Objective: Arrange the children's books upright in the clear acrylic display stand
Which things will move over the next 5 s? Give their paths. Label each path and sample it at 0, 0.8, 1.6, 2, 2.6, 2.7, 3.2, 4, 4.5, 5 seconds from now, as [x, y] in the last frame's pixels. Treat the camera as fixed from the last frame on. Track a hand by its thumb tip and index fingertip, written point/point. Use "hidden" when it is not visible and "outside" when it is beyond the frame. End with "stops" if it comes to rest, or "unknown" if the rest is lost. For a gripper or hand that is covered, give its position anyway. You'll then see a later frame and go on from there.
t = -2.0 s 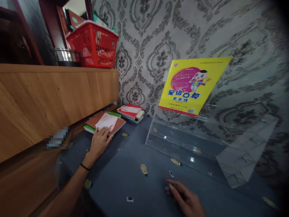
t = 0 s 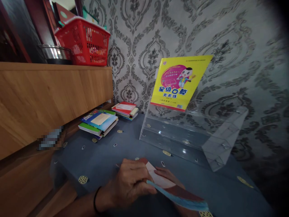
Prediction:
orange-bordered children's picture book: [163, 183] [144, 173] [143, 175] stops
left hand: [155, 190]/[152, 188] [136, 143]/[136, 143] [133, 149]/[135, 149] [134, 148]/[135, 149] [135, 149]/[137, 146] [133, 146]/[134, 144] [129, 147]/[132, 142] [130, 147]/[133, 143] [143, 154]/[148, 154] [153, 155]/[158, 154]
right hand: [159, 178]/[153, 173] [158, 189]/[161, 194] [140, 163]/[136, 154] [143, 159]/[144, 150] [151, 159]/[151, 151] [150, 159]/[150, 151] [132, 149]/[130, 144] [150, 157]/[153, 150] [155, 157]/[155, 151] [162, 164]/[156, 155]

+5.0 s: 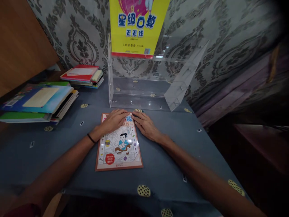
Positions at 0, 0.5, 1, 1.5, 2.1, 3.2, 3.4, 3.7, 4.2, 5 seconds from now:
left hand: [125, 118]/[131, 114] [125, 117]/[131, 115] [125, 117]/[131, 115] [125, 118]/[131, 115] [126, 118]/[130, 115] [107, 127]/[107, 117] [107, 125]/[107, 115] [109, 118]/[111, 111] [114, 121]/[117, 115] [126, 132]/[128, 122]
right hand: [135, 121]/[129, 116] [141, 133]/[129, 130] [147, 157]/[132, 154] [134, 180]/[121, 171] [114, 203]/[106, 179] [129, 145]/[124, 135] [128, 142]/[124, 133] [127, 145]/[125, 134] [132, 137]/[130, 129] [136, 128]/[133, 120]

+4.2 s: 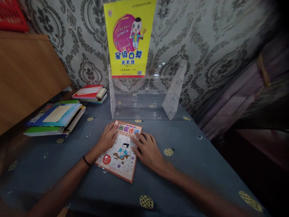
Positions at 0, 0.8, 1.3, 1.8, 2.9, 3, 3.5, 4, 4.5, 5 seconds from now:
left hand: [117, 132]/[119, 126] [127, 142]/[129, 132] [126, 140]/[128, 134] [124, 138]/[125, 132] [131, 139]/[129, 134] [134, 143]/[130, 135] [135, 148]/[131, 134] [132, 144]/[130, 133] [130, 140]/[130, 134] [129, 139]/[129, 135]
right hand: [133, 146]/[131, 138] [136, 138]/[134, 131] [137, 136]/[136, 129] [136, 131]/[135, 128] [129, 139]/[130, 128] [129, 140]/[129, 128] [130, 139]/[129, 128] [131, 136]/[129, 129] stops

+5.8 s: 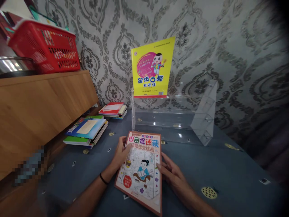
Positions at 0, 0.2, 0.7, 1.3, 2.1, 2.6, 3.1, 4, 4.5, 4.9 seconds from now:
orange-bordered children's picture book: [142, 166] [143, 164] [143, 167] [144, 165] [143, 163] [144, 163] [144, 162] [143, 152] [144, 152] [144, 156]
left hand: [132, 143]/[129, 139] [130, 139]/[132, 140] [131, 140]/[137, 141] [134, 145]/[137, 144] [134, 144]/[138, 144] [133, 146]/[139, 145] [133, 147]/[137, 145] [129, 133]/[136, 135] [136, 152]/[138, 145] [137, 163]/[140, 152]
right hand: [157, 162]/[151, 149] [159, 161]/[152, 148] [157, 162]/[149, 154] [159, 159]/[152, 153] [159, 159]/[151, 152] [158, 160]/[151, 152] [158, 159]/[151, 154] [164, 160]/[157, 159] [164, 159]/[157, 158] [162, 161]/[156, 160]

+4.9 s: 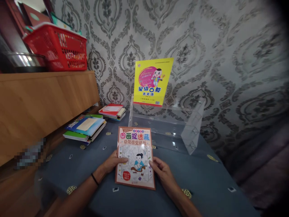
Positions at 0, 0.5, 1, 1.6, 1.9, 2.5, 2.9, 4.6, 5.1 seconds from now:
orange-bordered children's picture book: [135, 156] [134, 158] [139, 160] [139, 158] [138, 158] [138, 158] [138, 151] [142, 152] [138, 161]
left hand: [128, 161]/[132, 153] [128, 160]/[133, 151] [132, 161]/[137, 156] [130, 161]/[135, 156] [130, 161]/[135, 154] [130, 162]/[135, 155] [131, 155]/[133, 148] [130, 136]/[139, 140] [129, 140]/[134, 143]
right hand: [149, 161]/[145, 160] [148, 161]/[145, 162] [147, 163]/[145, 159] [147, 162]/[145, 161] [147, 161]/[143, 158] [154, 158]/[145, 158] [153, 156]/[147, 153] [153, 156]/[149, 154] [152, 159]/[148, 158]

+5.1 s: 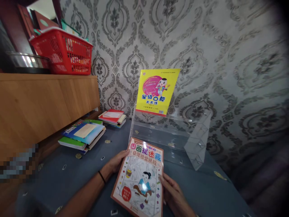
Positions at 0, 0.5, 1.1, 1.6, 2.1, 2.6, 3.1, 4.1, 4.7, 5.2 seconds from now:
orange-bordered children's picture book: [141, 175] [138, 178] [138, 178] [140, 173] [144, 170] [151, 161] [166, 92] [158, 84] [155, 92] [154, 93]
left hand: [131, 150]/[136, 154] [129, 144]/[135, 148] [129, 145]/[132, 148] [132, 149]/[136, 147] [132, 151]/[136, 147] [138, 142]/[141, 139] [147, 82]/[147, 83] [143, 76]/[144, 77] [142, 83]/[142, 84] [141, 86]/[141, 84]
right hand: [158, 175]/[151, 173] [153, 179]/[146, 175] [152, 178]/[146, 177] [156, 177]/[149, 174] [164, 177]/[153, 174] [172, 166]/[168, 168] [189, 98]/[185, 98] [173, 87]/[170, 85] [169, 94]/[168, 96] [169, 94]/[168, 96]

